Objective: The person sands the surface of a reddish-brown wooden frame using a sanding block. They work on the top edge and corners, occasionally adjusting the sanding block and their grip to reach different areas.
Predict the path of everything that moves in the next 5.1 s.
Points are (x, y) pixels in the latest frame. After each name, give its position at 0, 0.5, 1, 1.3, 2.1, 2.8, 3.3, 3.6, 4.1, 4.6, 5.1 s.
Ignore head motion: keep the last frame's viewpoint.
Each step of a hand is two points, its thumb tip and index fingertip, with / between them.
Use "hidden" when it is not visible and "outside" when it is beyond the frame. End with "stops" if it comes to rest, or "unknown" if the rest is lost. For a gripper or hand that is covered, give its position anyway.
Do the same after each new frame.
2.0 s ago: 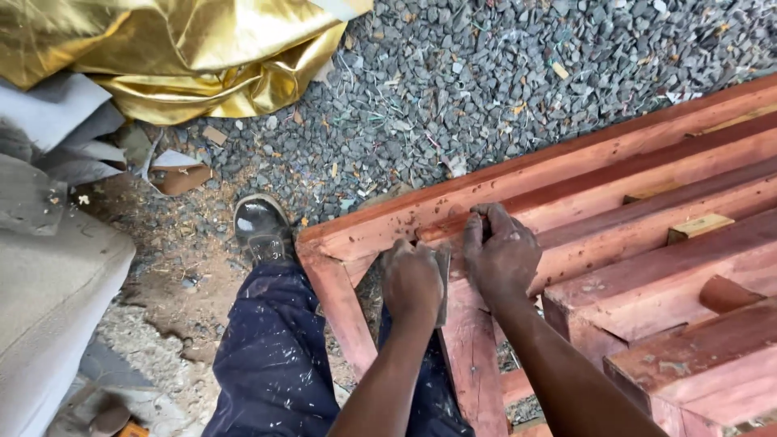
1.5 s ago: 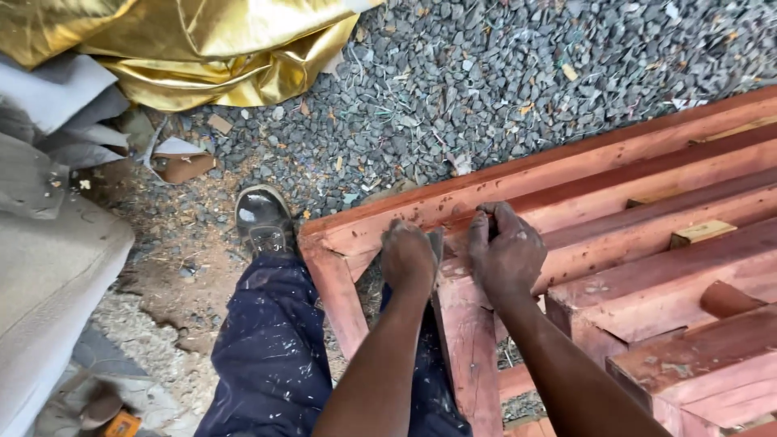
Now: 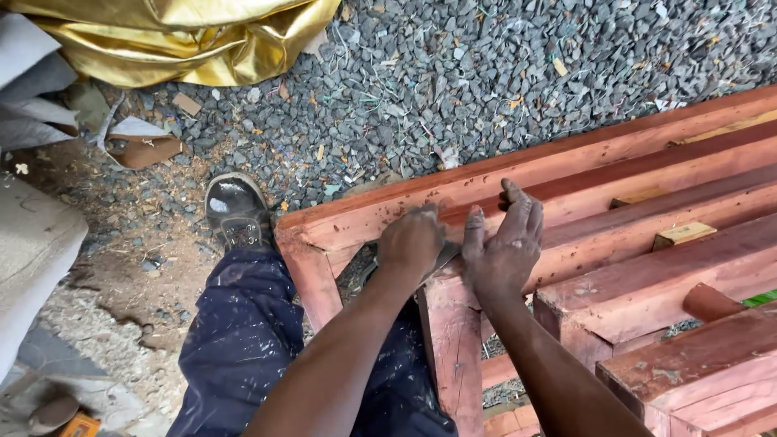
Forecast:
folded grey sandpaper with teal backing: (439, 256) (438, 251) (414, 279) (430, 298) (430, 356) (383, 269) (385, 271) (385, 268) (383, 264) (427, 314) (458, 320)
left hand: (439, 228)/(434, 231) (439, 232)/(431, 243) (440, 242)/(422, 247) (460, 253)/(440, 255) (436, 306)/(422, 313) (366, 227)/(354, 241) (369, 228)/(359, 238) (364, 224)/(358, 235) (362, 222)/(354, 232) (445, 295)/(421, 259) (421, 266)/(427, 272)
right hand: (480, 212)/(505, 185) (474, 214)/(497, 188) (478, 211)/(495, 191) (478, 211)/(493, 192) (483, 216)/(492, 197) (465, 219)/(466, 222) (370, 352)/(364, 333) (401, 334)/(444, 295) (396, 366)/(395, 324) (449, 345)/(474, 283) (453, 307)/(467, 291)

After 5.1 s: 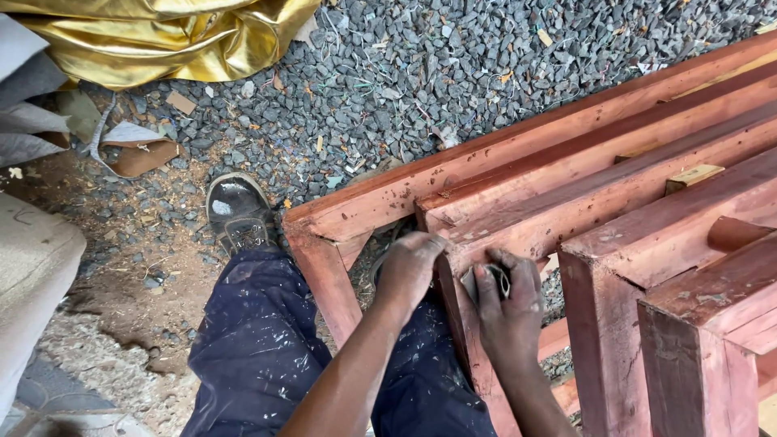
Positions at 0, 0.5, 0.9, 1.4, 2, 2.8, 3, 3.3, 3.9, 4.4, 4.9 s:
folded grey sandpaper with teal backing: (488, 283) (483, 267) (488, 285) (477, 257) (486, 296) (485, 281) (480, 286) (471, 261) (488, 303) (486, 291) (471, 268)
left hand: (442, 233)/(448, 243) (456, 238)/(456, 245) (455, 240)/(449, 242) (454, 239)/(459, 249) (454, 233)/(444, 251) (454, 237)/(447, 248) (453, 237)/(445, 247) (450, 245)/(447, 246) (452, 236)/(455, 238) (452, 235)/(455, 258) (451, 235)/(451, 242)
right hand: (481, 270)/(493, 253) (467, 254)/(488, 255) (475, 282)/(499, 274) (462, 255)/(490, 253) (476, 294)/(490, 292) (467, 276)/(498, 286) (463, 282)/(495, 303) (457, 251)/(491, 275) (473, 298)/(497, 312) (469, 281)/(496, 300) (459, 260)/(483, 264)

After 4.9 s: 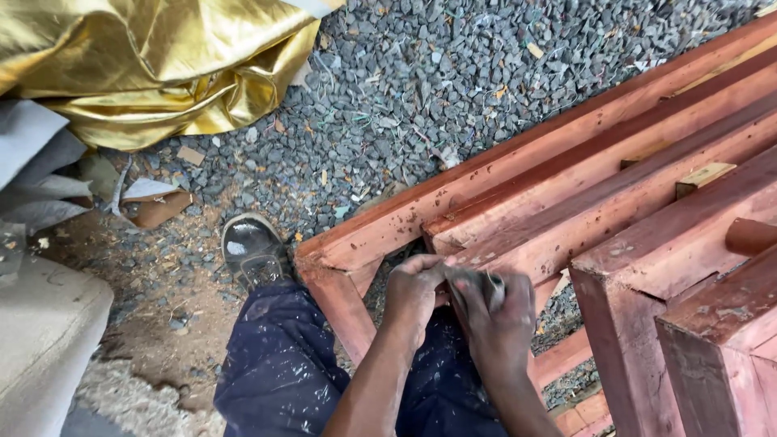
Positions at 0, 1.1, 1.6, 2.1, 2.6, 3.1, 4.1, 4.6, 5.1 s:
folded grey sandpaper with teal backing: (477, 289) (475, 291) (479, 277) (490, 302) (501, 324) (499, 310) (440, 254) (450, 254) (430, 239)
left hand: (454, 258)/(455, 264) (457, 260)/(457, 270) (453, 267)/(456, 271) (458, 260)/(452, 274) (453, 262)/(451, 256) (451, 260)/(452, 258) (447, 257)/(439, 239) (495, 260)/(466, 240) (448, 242)/(441, 242)
right hand: (465, 282)/(490, 284) (456, 288)/(481, 289) (455, 276)/(469, 271) (468, 297)/(487, 297) (483, 318)/(509, 326) (485, 305)/(514, 303) (463, 200)/(471, 196) (463, 200)/(465, 198) (515, 191)/(511, 186)

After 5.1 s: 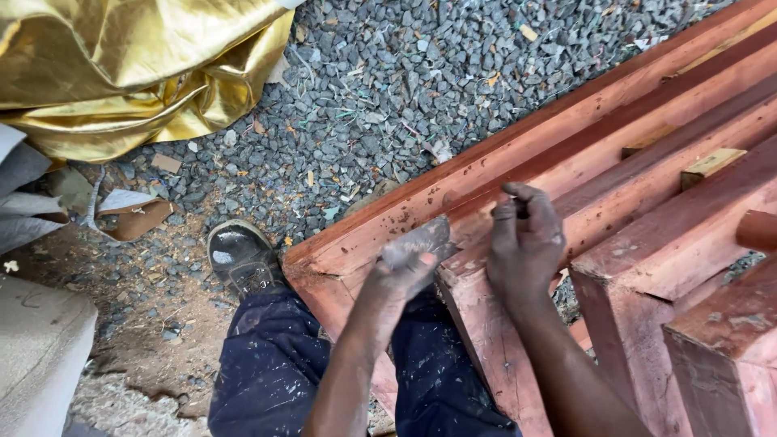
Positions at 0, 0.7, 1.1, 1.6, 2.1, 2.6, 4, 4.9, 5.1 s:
folded grey sandpaper with teal backing: (420, 248) (425, 268) (431, 267) (423, 265) (456, 251) (446, 289) (364, 244) stops
left hand: (438, 252)/(432, 249) (427, 261)/(433, 269) (421, 258)/(438, 267) (410, 259)/(421, 265) (469, 255)/(462, 316) (461, 316)/(438, 269) (368, 261)/(380, 268) (361, 252)/(374, 243) (360, 256)/(375, 246)
right hand: (507, 196)/(503, 191) (496, 202)/(488, 194) (488, 205)/(484, 197) (485, 207)/(483, 200) (482, 189)/(489, 199) (486, 188)/(485, 194) (485, 214)/(478, 207) (439, 286)/(434, 270) (481, 330)/(422, 294)

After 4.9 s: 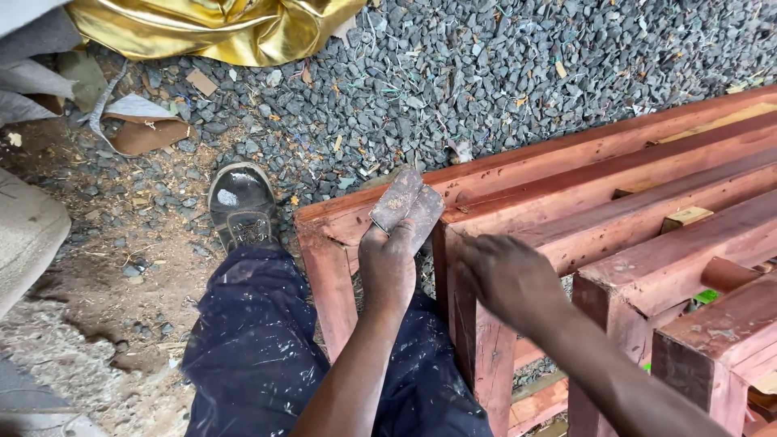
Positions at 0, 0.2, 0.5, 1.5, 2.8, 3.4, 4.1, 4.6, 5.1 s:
folded grey sandpaper with teal backing: (407, 210) (406, 212) (411, 214) (570, 309) (520, 272) (503, 305) (506, 287) (523, 246) (466, 253)
left hand: (409, 220)/(416, 216) (405, 224)/(414, 219) (407, 226)/(413, 219) (463, 245)/(469, 249) (466, 265)/(462, 261) (462, 264)/(463, 252) (459, 260)/(456, 254) (429, 229)/(438, 237) (454, 232)/(438, 196)
right hand: (466, 269)/(459, 254) (506, 313)/(464, 269) (494, 375)/(475, 324) (561, 308)/(582, 301) (470, 284)/(499, 252) (456, 339)/(476, 298) (453, 314)/(461, 270) (498, 283)/(475, 257) (461, 223)/(480, 239)

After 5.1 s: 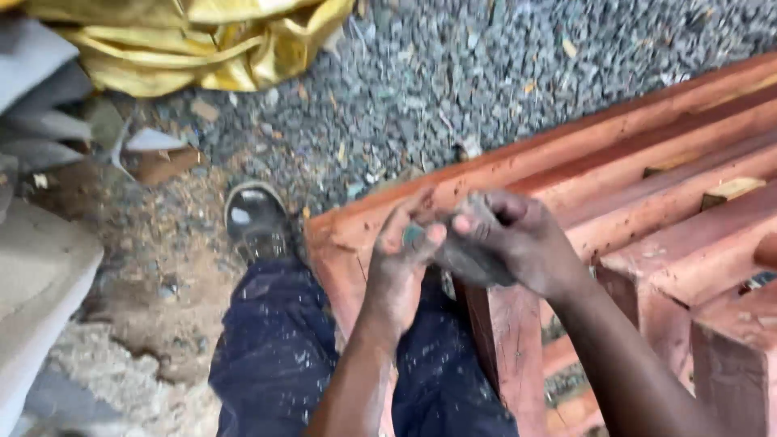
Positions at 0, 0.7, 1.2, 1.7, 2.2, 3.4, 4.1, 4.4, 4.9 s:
folded grey sandpaper with teal backing: (464, 249) (451, 256) (456, 256) (464, 237) (463, 234) (427, 217) (438, 198) (438, 168) (484, 185)
left hand: (445, 228)/(431, 192) (459, 239)/(465, 261) (479, 238)/(478, 261) (490, 244)/(474, 256) (498, 236)/(479, 247) (448, 201)/(434, 214) (420, 174)/(426, 160) (404, 170)/(378, 149) (458, 228)/(453, 228)
right hand: (456, 218)/(478, 233) (518, 205)/(508, 206) (517, 209)/(510, 213) (513, 204)/(509, 211) (515, 205)/(508, 209) (514, 203)/(506, 207) (426, 170)/(447, 170) (433, 134)/(449, 134) (467, 217)/(460, 213)

